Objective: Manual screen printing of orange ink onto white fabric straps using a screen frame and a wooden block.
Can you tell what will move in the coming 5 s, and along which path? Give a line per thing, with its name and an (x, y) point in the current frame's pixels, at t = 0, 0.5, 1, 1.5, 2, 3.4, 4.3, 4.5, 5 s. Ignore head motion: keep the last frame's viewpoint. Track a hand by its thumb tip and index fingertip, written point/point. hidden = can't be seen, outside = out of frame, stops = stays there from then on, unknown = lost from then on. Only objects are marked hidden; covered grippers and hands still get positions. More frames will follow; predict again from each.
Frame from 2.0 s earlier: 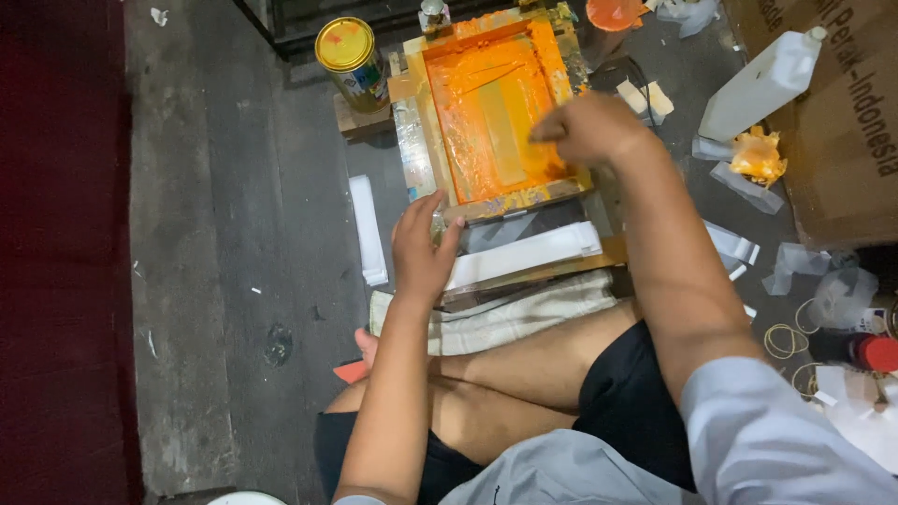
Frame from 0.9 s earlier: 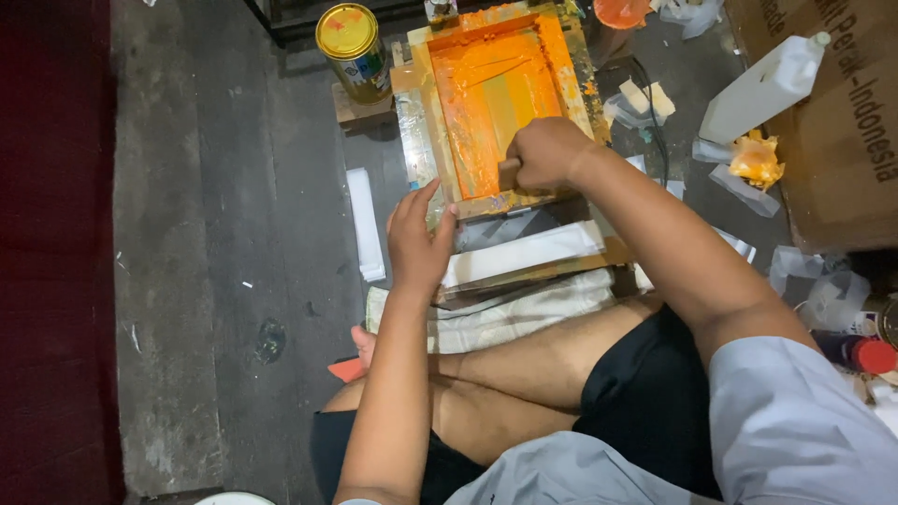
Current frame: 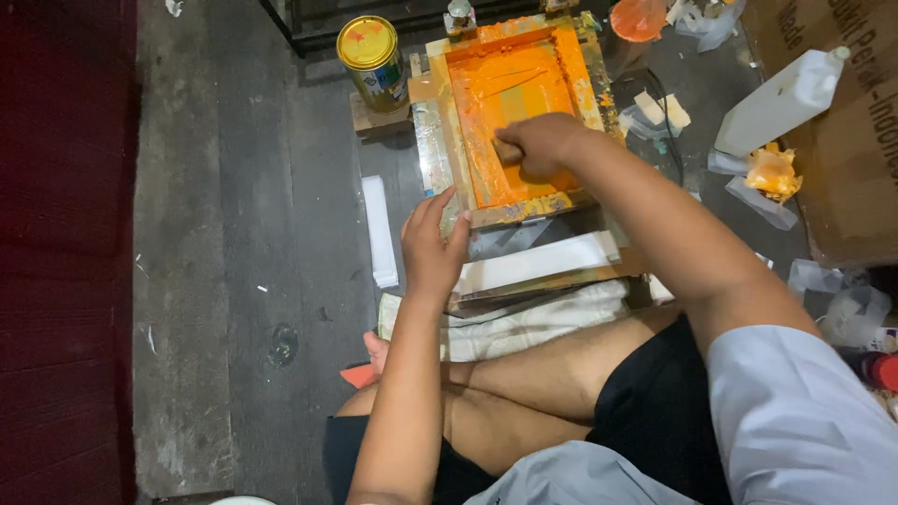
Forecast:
wooden squeegee block: (516, 149) (522, 134) (504, 125) (528, 177) (508, 120) (532, 188) (606, 183) (608, 187) (598, 186)
left hand: (466, 215)/(454, 189) (467, 217)/(454, 191) (463, 213)/(456, 189) (463, 214)/(456, 191) (464, 213)/(454, 191) (482, 232)/(470, 211) (487, 239)/(465, 221) stops
right hand: (531, 169)/(499, 135) (529, 147)/(510, 135) (521, 144)/(509, 135) (532, 179)/(529, 187) (518, 133)/(503, 120) (538, 194)/(520, 189) (607, 203)/(581, 174) (596, 216)/(574, 174) (591, 206)/(571, 168)

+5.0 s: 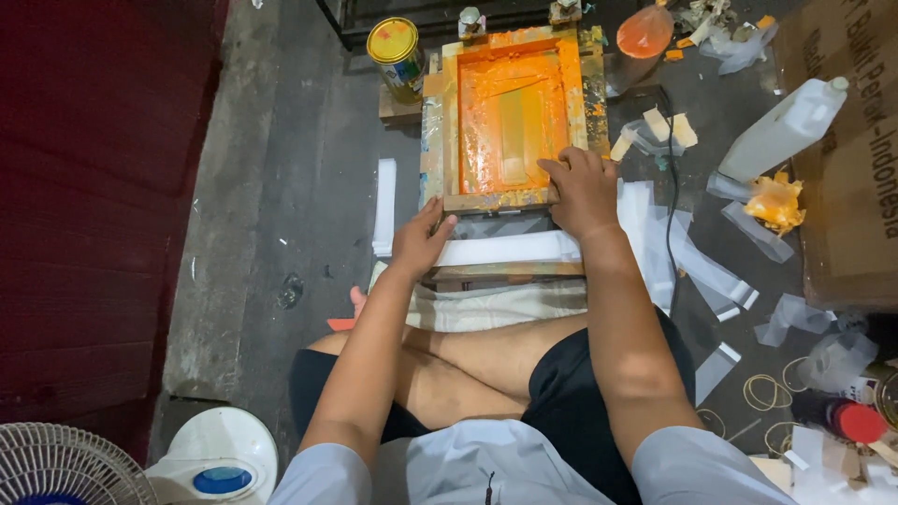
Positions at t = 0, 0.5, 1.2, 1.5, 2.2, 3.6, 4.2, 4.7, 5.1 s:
wooden squeegee block: (564, 185) (563, 184) (586, 116) (586, 111) (576, 141) (572, 172) stops
wooden screen frame with orange ink: (515, 119) (515, 120) (508, 90) (508, 87) (508, 104) (510, 117) stops
translucent white fabric strap: hidden hidden (508, 185) (509, 181) (487, 221) (501, 182) (484, 201) (473, 196) (460, 212)
left hand: (454, 218)/(441, 203) (456, 221)/(440, 201) (515, 216)/(508, 194) (492, 220)/(509, 192) (428, 257)/(441, 242) (447, 238)/(442, 224) (426, 240)/(419, 225) (394, 220)/(394, 197) (495, 202)/(481, 170)
right hand: (560, 204)/(544, 167) (557, 198)/(541, 168) (557, 150)/(562, 120) (556, 144)/(570, 111) (556, 175)/(558, 137) (478, 201)/(481, 200) (541, 164)/(541, 154) (541, 174)/(542, 168) (525, 194)/(528, 187)

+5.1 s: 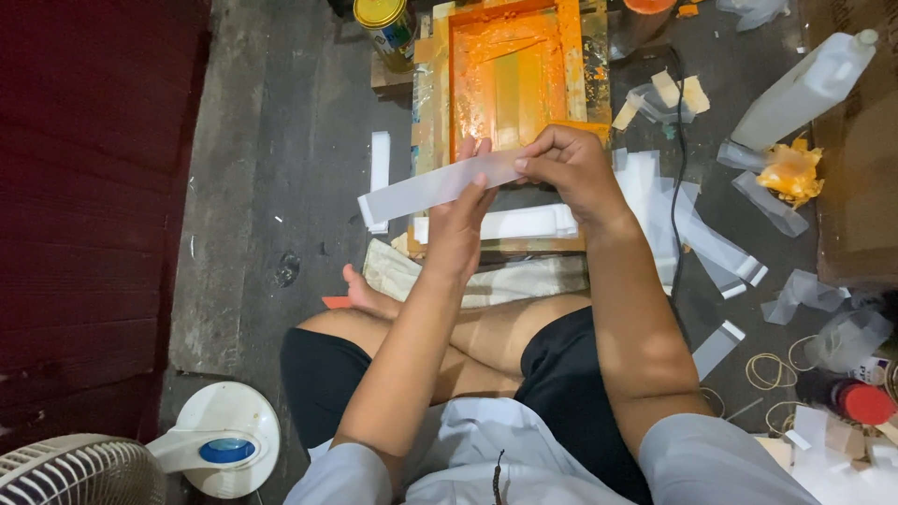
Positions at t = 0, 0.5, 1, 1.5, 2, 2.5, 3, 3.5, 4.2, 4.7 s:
translucent white fabric strap: (446, 185) (469, 185) (472, 178) (495, 170) (470, 185) (426, 226) (360, 190) (349, 158) (371, 169) (373, 171)
left hand: (482, 173)/(469, 139) (499, 174)/(505, 154) (461, 175)/(464, 166) (419, 187)/(432, 187) (401, 205)/(409, 209) (369, 261)/(367, 255) (348, 230)/(336, 222) (344, 220)/(358, 212) (363, 219)/(367, 216) (369, 217)/(365, 202)
right hand: (516, 164)/(519, 157) (512, 176)/(512, 171) (542, 161)/(540, 159) (573, 152)/(574, 145) (543, 165)/(543, 156) (481, 204)/(479, 193) (376, 150)/(379, 154) (337, 101)/(337, 104) (373, 121)/(375, 120) (375, 130)/(370, 117)

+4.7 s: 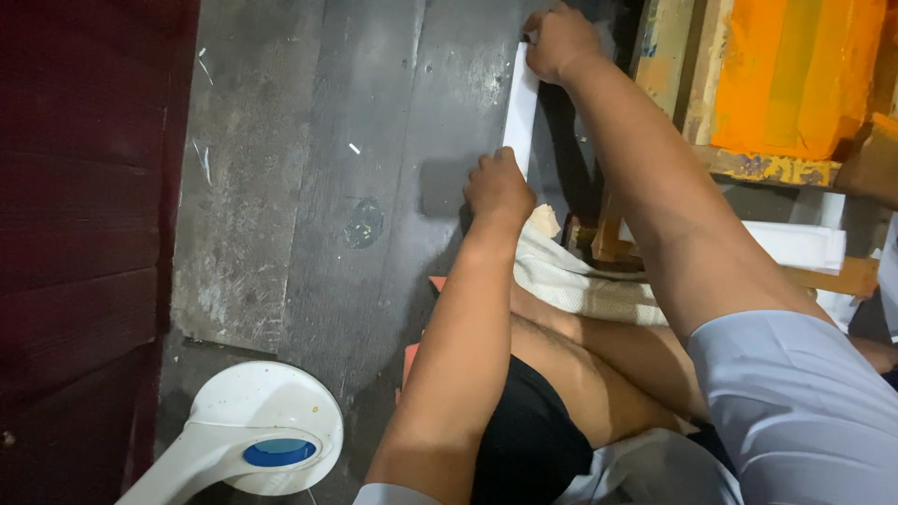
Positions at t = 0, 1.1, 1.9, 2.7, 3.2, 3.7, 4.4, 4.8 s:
translucent white fabric strap: (521, 115) (531, 102) (585, 153) stops
translucent white fabric strap: hidden hidden (740, 253) (740, 253) (740, 253) (749, 257) (793, 241) (801, 242)
left hand: (518, 189)/(510, 163) (568, 158)/(525, 100) (714, 290)/(723, 188) (686, 283)/(679, 228) (680, 273)/(681, 229) (683, 278)/(682, 237) (697, 268)/(700, 228) (707, 265)/(708, 226)
right hand: (533, 51)/(526, 26) (534, 97)/(531, 23) outside (810, 288)/(818, 242) (808, 283)/(811, 247) (816, 285)/(821, 248) (864, 278)/(896, 232) (872, 276)/outside

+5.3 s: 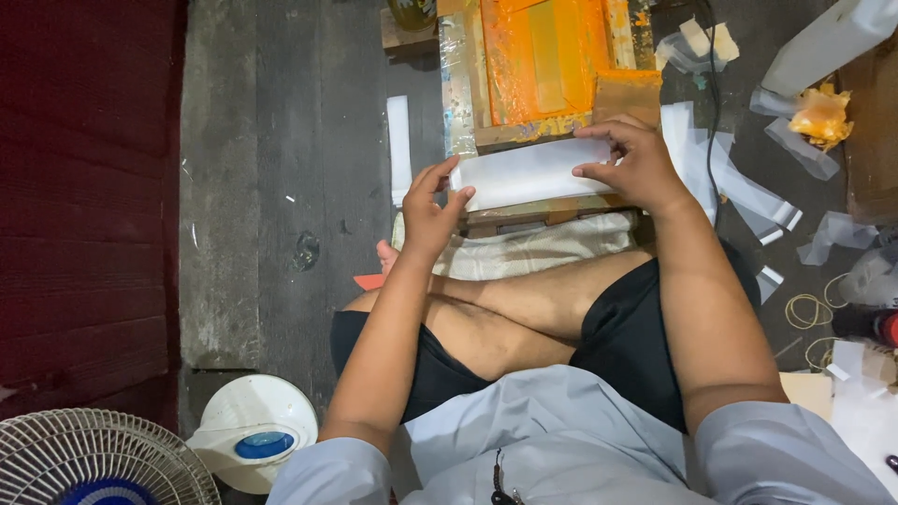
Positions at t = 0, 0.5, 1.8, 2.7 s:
translucent white fabric strap: (533, 159) (533, 156) (524, 158) (556, 188)
left hand: (472, 191)/(455, 160) (466, 184)/(455, 163) (452, 174)/(451, 174) (497, 202)/(492, 198)
right hand: (578, 170)/(578, 131) (573, 168)/(577, 129) (589, 134)/(589, 136) (511, 194)/(526, 212)

